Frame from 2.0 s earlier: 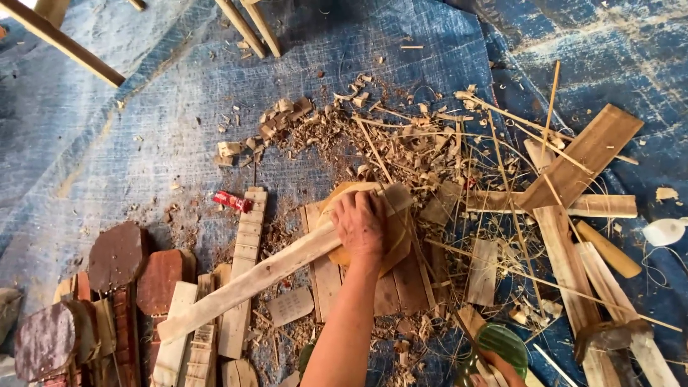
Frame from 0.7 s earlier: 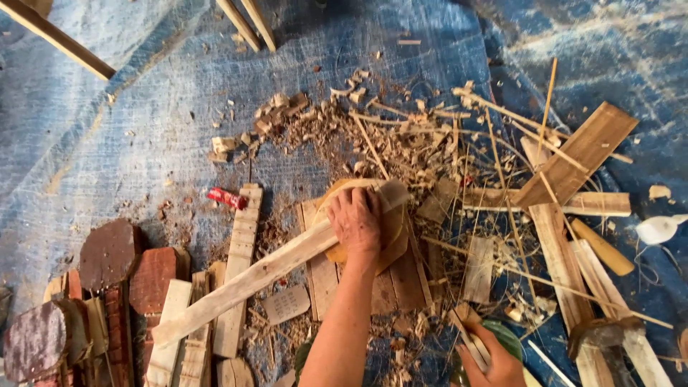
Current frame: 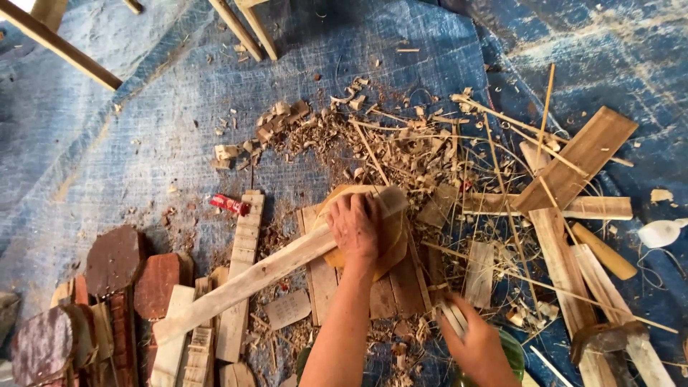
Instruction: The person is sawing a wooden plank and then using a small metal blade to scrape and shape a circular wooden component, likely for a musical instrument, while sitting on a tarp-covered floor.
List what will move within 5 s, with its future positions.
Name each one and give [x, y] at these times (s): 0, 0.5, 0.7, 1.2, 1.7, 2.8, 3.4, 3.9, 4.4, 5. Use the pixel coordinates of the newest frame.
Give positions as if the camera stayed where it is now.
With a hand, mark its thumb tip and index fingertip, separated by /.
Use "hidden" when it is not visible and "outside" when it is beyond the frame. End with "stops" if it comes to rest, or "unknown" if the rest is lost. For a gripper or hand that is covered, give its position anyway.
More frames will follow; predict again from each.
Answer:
long pale wooden plank: [281, 266] [283, 265] [287, 268] [290, 284] [286, 276] [292, 277] [290, 268] [289, 275] [287, 266] [290, 268]
hand saw with pale handle: [419, 247] [443, 300] [449, 303] [461, 307] [448, 282] [434, 251] [447, 261] [448, 265] [436, 251] [437, 244]
left hand: [374, 196]/[364, 204] [375, 197]/[366, 207] [376, 215]/[372, 202] [374, 250]/[373, 217] [368, 235]/[373, 215] [379, 238]/[378, 215] [392, 211]/[378, 222] [389, 209]/[379, 221] stops
right hand: [444, 327]/[450, 303] [463, 374]/[471, 346] [466, 370]/[474, 344] [477, 362]/[485, 334] [470, 370]/[479, 342] [467, 344]/[477, 315] [479, 359]/[492, 330] [474, 360]/[486, 333] [470, 352]/[483, 326] [468, 347]/[484, 320]

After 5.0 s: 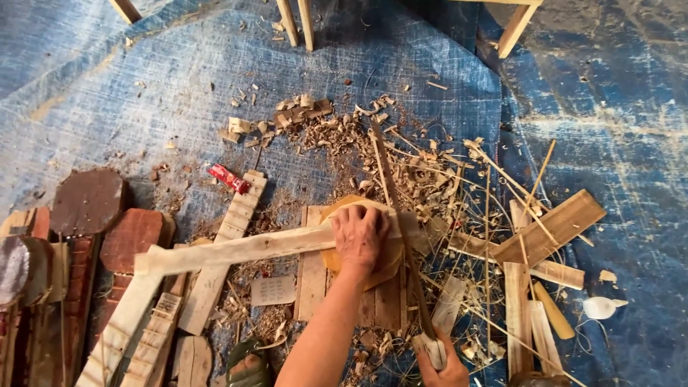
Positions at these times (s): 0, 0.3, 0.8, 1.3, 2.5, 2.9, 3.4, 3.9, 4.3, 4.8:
hand saw with pale handle: [410, 259] [411, 266] [410, 262] [413, 277] [408, 255] [410, 289] [410, 291] [406, 259] [410, 265] [415, 287]
right hand: [415, 352]/[431, 332] [422, 358]/[436, 335] [420, 352]/[432, 332] [421, 369]/[433, 353] [421, 345]/[432, 324] [422, 373]/[430, 356] [421, 366]/[429, 348] [417, 343]/[430, 321] [425, 358]/[437, 335] [429, 380]/[442, 357]

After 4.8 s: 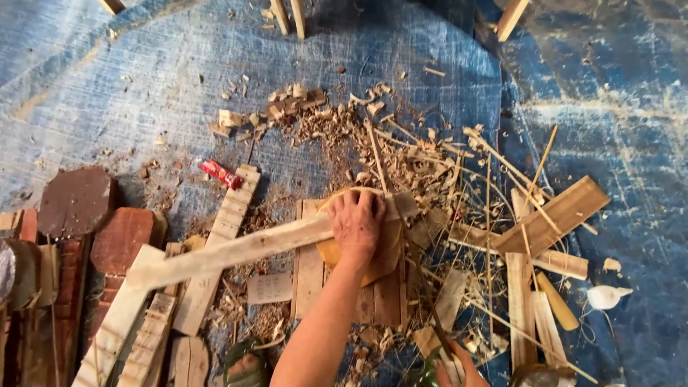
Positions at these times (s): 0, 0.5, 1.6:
hand saw with pale handle: [418, 274] [420, 279] [421, 260]
right hand: [435, 366]/[447, 343] [430, 359]/[434, 338] [434, 356]/[451, 337]

